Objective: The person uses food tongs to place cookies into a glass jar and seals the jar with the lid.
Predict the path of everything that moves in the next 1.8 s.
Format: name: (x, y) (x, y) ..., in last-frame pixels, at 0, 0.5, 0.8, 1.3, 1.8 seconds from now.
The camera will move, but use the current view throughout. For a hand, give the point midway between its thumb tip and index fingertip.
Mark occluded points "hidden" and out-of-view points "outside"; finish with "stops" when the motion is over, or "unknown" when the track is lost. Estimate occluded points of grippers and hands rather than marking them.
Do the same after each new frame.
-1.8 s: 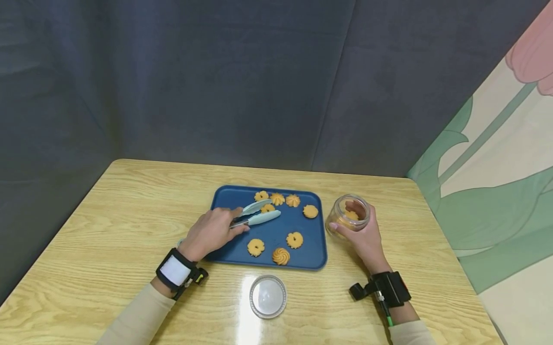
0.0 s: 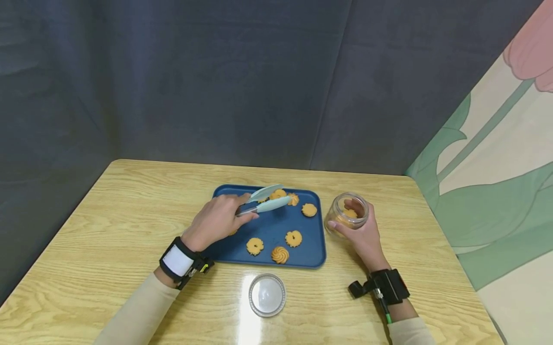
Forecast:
light blue food tongs: (251, 204) (256, 203) (259, 203) (268, 203) (274, 204)
flower-shaped ring cookie: (279, 195) (283, 193) (286, 193) (297, 193) (305, 195)
left hand: (260, 208) (264, 206) (268, 205) (277, 205) (283, 206)

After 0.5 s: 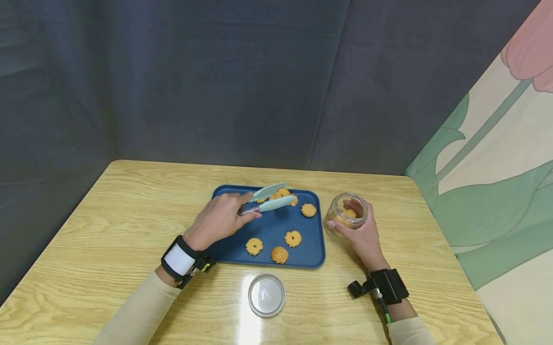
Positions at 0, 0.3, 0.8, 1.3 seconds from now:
light blue food tongs: (255, 203) (258, 203) (267, 203) (274, 204)
flower-shaped ring cookie: (283, 194) (286, 193) (296, 193) (304, 195)
left hand: (264, 206) (267, 205) (276, 205) (282, 206)

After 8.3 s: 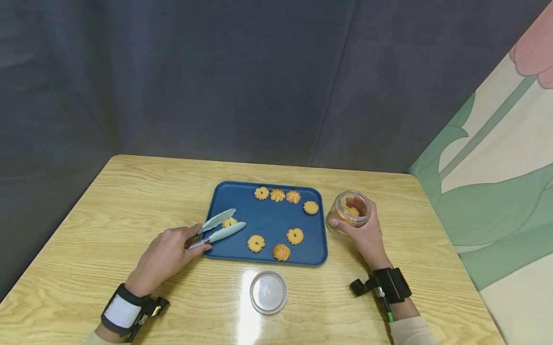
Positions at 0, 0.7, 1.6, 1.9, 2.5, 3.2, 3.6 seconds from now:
light blue food tongs: (206, 233) (206, 233) (208, 230) (212, 227) (222, 221) (242, 204) (257, 200)
flower-shaped ring cookie: (229, 224) (230, 224) (232, 221) (238, 218) (250, 212) (271, 194) (288, 192)
left hand: (212, 236) (212, 235) (214, 233) (218, 231) (229, 224) (250, 209) (264, 204)

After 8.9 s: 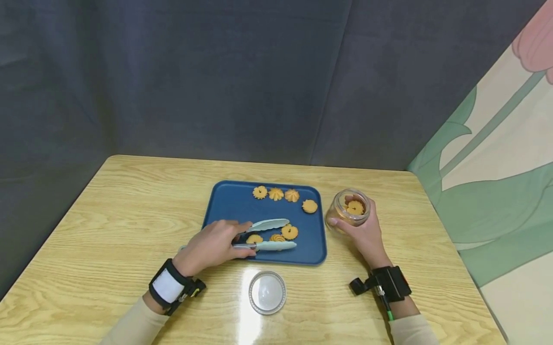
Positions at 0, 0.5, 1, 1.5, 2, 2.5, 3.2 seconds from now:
light blue food tongs: (251, 238) (247, 242) (244, 243) (244, 241) (247, 232) (255, 223) (268, 210)
swirl cookie: (277, 241) (277, 241) (276, 241) (276, 238) (278, 229) (287, 221) (300, 208)
left hand: (261, 240) (258, 245) (255, 244) (255, 242) (257, 234) (265, 226) (276, 214)

